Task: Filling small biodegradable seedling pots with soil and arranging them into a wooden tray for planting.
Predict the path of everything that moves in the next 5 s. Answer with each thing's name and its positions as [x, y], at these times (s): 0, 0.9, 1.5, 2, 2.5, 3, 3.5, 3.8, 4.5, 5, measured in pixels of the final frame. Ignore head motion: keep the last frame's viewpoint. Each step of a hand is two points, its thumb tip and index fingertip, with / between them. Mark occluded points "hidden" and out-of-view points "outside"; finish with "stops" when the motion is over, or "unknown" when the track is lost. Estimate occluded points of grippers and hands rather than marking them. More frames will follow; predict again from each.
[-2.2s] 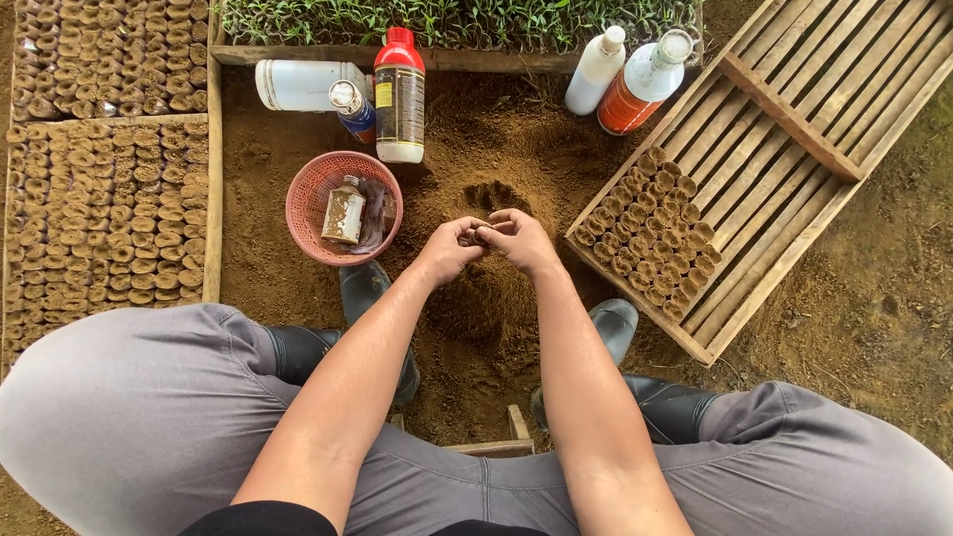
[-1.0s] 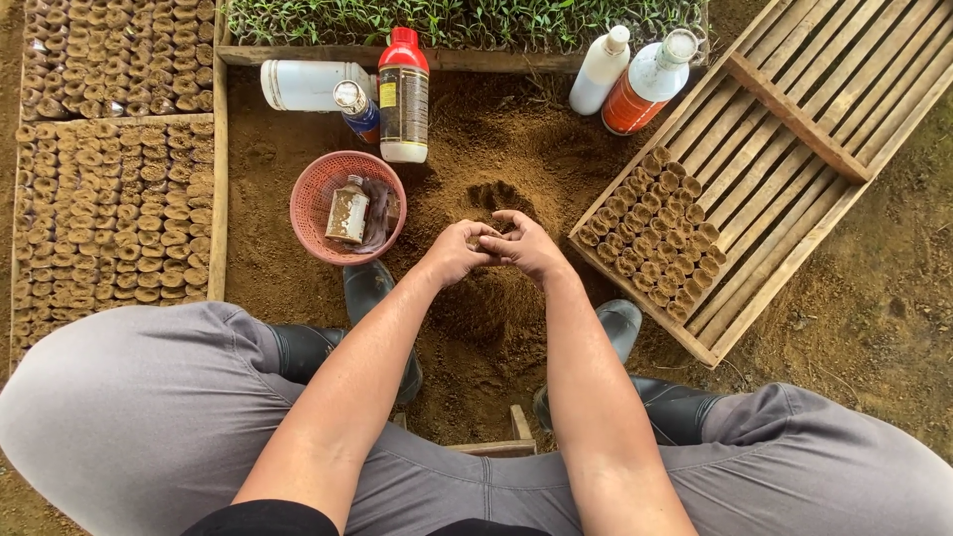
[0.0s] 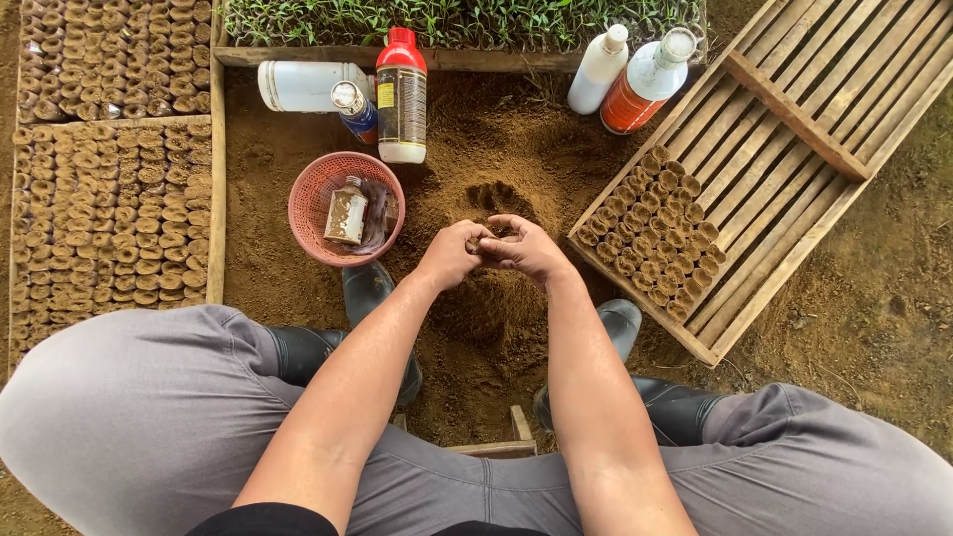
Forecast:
left hand: [487, 259]/[493, 243] [487, 219]/[491, 209] [479, 225]/[482, 213] [478, 225]/[480, 214] [475, 227]/[479, 215] [478, 229]/[480, 216] [472, 223]/[480, 218] [474, 223]/[481, 217] [492, 241]/[491, 216] [492, 231]/[491, 217]
right hand: [478, 244]/[488, 219] [483, 274]/[480, 264] [506, 231]/[498, 233] [504, 234]/[501, 247] [509, 231]/[505, 249] [512, 234]/[506, 246] [485, 234]/[477, 220] [500, 213]/[494, 207] [479, 241]/[480, 223] [500, 220]/[498, 224]

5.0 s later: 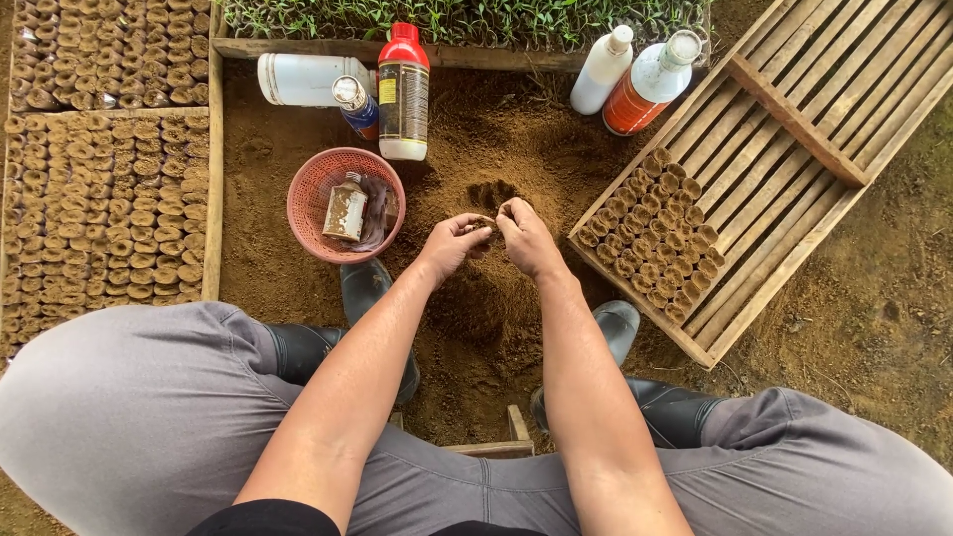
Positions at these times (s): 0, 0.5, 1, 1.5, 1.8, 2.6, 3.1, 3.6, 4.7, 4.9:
small soil-filled seedling pot: [481, 232] [479, 233] [481, 232] [485, 230] [485, 234] [484, 240] [498, 242] [487, 244] stops
left hand: [492, 231]/[491, 218] [474, 216]/[485, 216] [479, 219]/[486, 217] [490, 236]/[493, 218] [493, 253]/[497, 223] [499, 259]/[499, 234] [469, 249]/[474, 244] [490, 260]/[493, 241] stops
right hand: [501, 221]/[499, 224] [497, 218]/[493, 233] [493, 223]/[482, 222] [489, 219]/[498, 209] [475, 234]/[484, 216] [477, 232]/[490, 213] [484, 238]/[495, 220] [483, 233]/[492, 220] [494, 217]/[489, 222] [487, 224]/[489, 219]

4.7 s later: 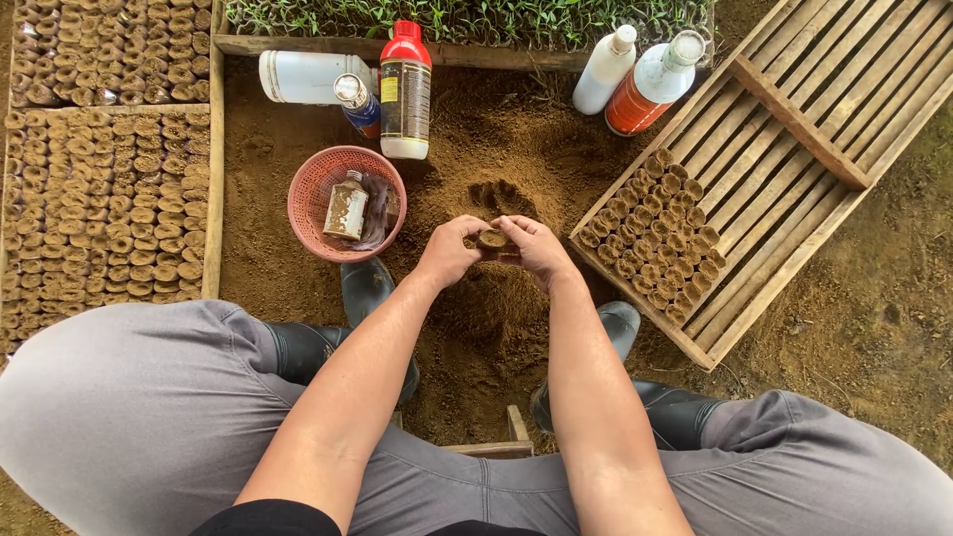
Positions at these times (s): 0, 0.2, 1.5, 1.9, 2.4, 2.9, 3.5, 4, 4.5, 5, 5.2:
small soil-filled seedling pot: [491, 241] [486, 239] [492, 239] [489, 236] [529, 214] [741, 180] [779, 242] [731, 249] [729, 249] [732, 249] [724, 255]
left hand: [491, 254]/[492, 235] [490, 254]/[491, 235] [499, 255]/[499, 232] [493, 251]/[495, 231] [533, 235]/[540, 212] [670, 209]/[668, 170] [710, 291]/[723, 262] [698, 290]/[723, 245] [702, 289]/[723, 245] [703, 287]/[724, 243] [709, 277]/[722, 233]
right hand: [496, 215]/[491, 220] [489, 222]/[491, 217] [511, 222]/[512, 201] [485, 237]/[491, 213] [528, 229]/[521, 202] [749, 196]/[725, 167] [776, 243]/[775, 233] [740, 246]/[738, 238] [732, 251]/[733, 236] [737, 243]/[735, 233] [760, 238]/[753, 232]

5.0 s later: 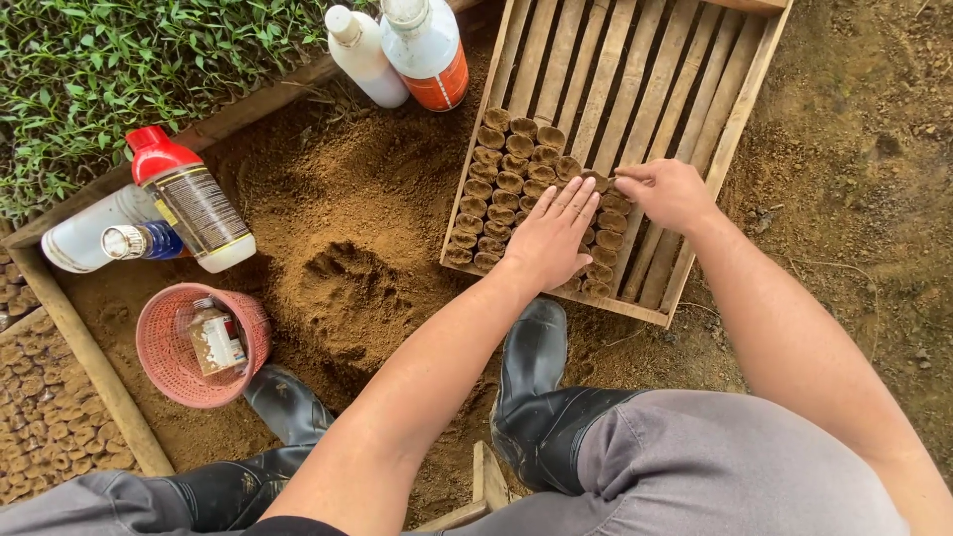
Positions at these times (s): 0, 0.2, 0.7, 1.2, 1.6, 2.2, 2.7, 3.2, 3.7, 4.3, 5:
small translucent seedling pot sleeve: hidden hidden hidden hidden hidden [212, 334] [219, 388] [286, 360] [284, 356] [286, 360] [292, 355]
left hand: [592, 259]/[596, 195] [582, 255]/[581, 192] [350, 315]/[347, 309] [137, 312]/[160, 312] [202, 342]/[216, 326] [209, 332]/[206, 338] [213, 397]/[224, 388] [301, 388]/[292, 342] [294, 364]/[300, 345] [297, 371]/[291, 339] [295, 368]/[285, 352]
right hand: [616, 183]/[612, 167] [637, 167]/[630, 159] [435, 224]/[413, 220] [124, 392]/[73, 346] [280, 338]/[291, 336] [263, 342]/[273, 339] [242, 412]/[214, 378] [304, 371]/[304, 359] [286, 373]/[282, 344] [292, 378]/[287, 368] [297, 362]/[295, 354]

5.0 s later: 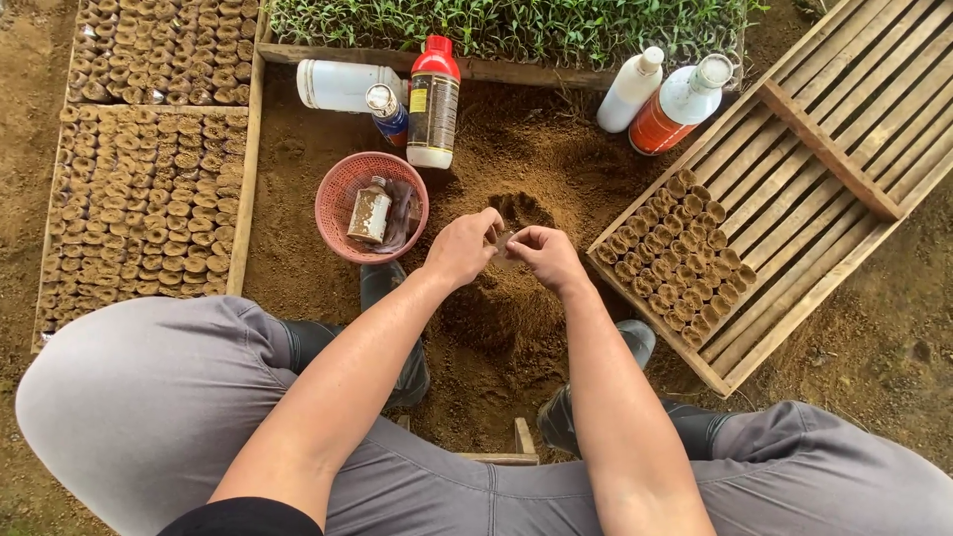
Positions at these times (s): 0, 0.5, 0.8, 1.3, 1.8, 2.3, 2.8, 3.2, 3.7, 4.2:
small translucent seedling pot sleeve: [500, 241] [496, 244] [497, 240] [492, 242] [477, 243] [490, 244] [492, 245] [495, 241] [504, 254] [503, 249]
left hand: [492, 254]/[498, 236] [488, 247]/[492, 235] [489, 246]/[493, 237] [483, 237]/[487, 238] [471, 246]/[472, 242] [474, 235]/[488, 233] [483, 242]/[487, 241] [481, 248]/[495, 243] [492, 267]/[499, 266] [489, 268]/[494, 270]
right hand: [504, 248]/[502, 242] [497, 255]/[498, 243] [498, 252]/[499, 243] [500, 255]/[494, 244] [501, 279]/[498, 269] [467, 259]/[482, 239] [487, 255]/[487, 250] [521, 261]/[536, 233] [521, 250]/[518, 237] [515, 263]/[493, 244]

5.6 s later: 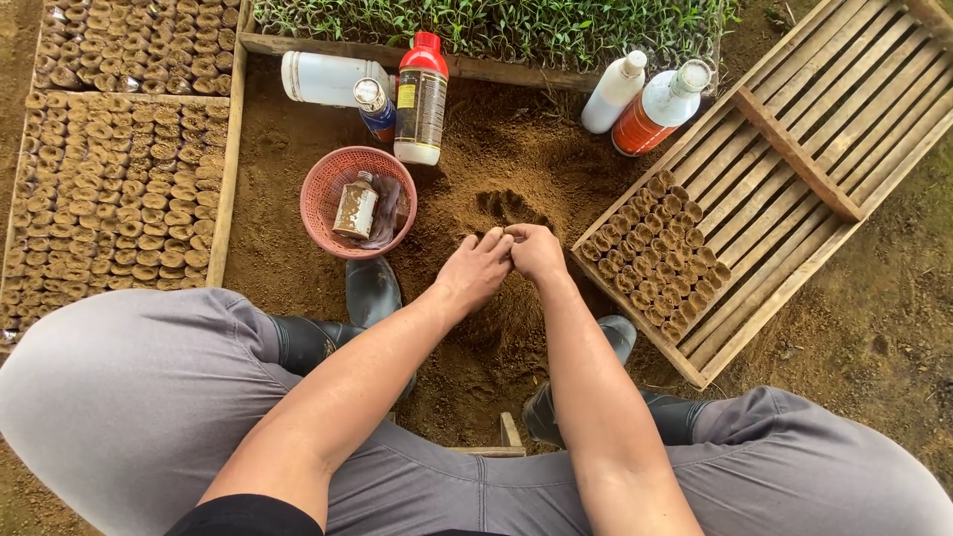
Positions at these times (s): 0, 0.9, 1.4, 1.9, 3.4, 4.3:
small translucent seedling pot sleeve: [508, 247] [485, 243] [487, 244] [487, 247] [477, 241] [485, 244]
left hand: [494, 271]/[507, 264] [463, 193]/[500, 227] [469, 195]/[500, 232] [472, 198]/[501, 237] [475, 242]/[481, 231] [477, 197]/[503, 232]
right hand: [510, 245]/[502, 234] [479, 239]/[490, 233] [483, 242]/[496, 233] [481, 247]/[497, 239] [486, 240]/[468, 229] [480, 246]/[493, 226]

